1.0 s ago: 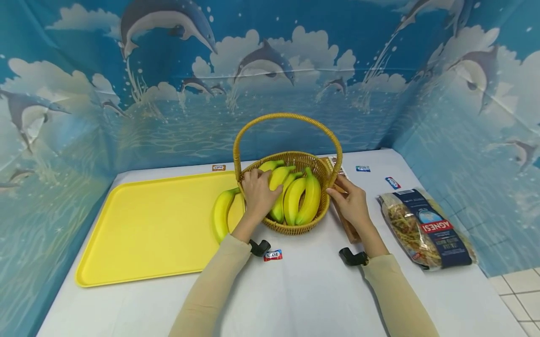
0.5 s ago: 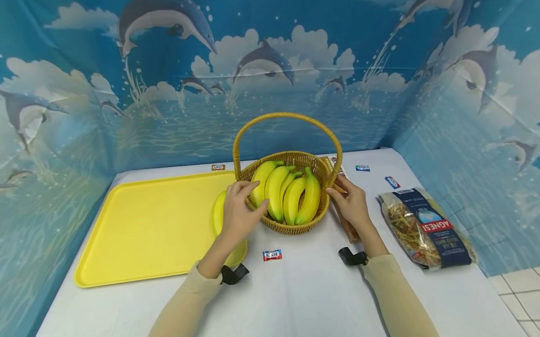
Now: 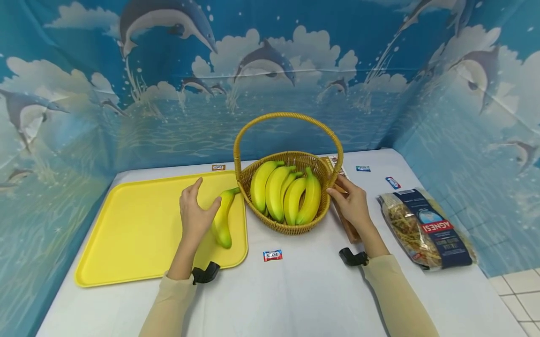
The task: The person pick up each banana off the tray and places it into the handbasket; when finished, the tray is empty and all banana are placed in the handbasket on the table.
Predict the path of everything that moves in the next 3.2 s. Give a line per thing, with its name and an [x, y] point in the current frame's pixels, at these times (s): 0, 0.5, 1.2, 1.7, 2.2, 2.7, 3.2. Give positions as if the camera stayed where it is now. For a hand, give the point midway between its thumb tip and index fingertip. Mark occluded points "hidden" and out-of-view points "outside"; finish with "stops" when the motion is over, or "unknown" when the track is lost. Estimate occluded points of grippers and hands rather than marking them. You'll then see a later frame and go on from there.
yellow banana: [222, 217] [222, 217] [215, 214] [205, 205] [268, 193] [292, 186] [295, 190]
left hand: [220, 188] [227, 197] [223, 201] [215, 190] [280, 177] [304, 172] [307, 181]

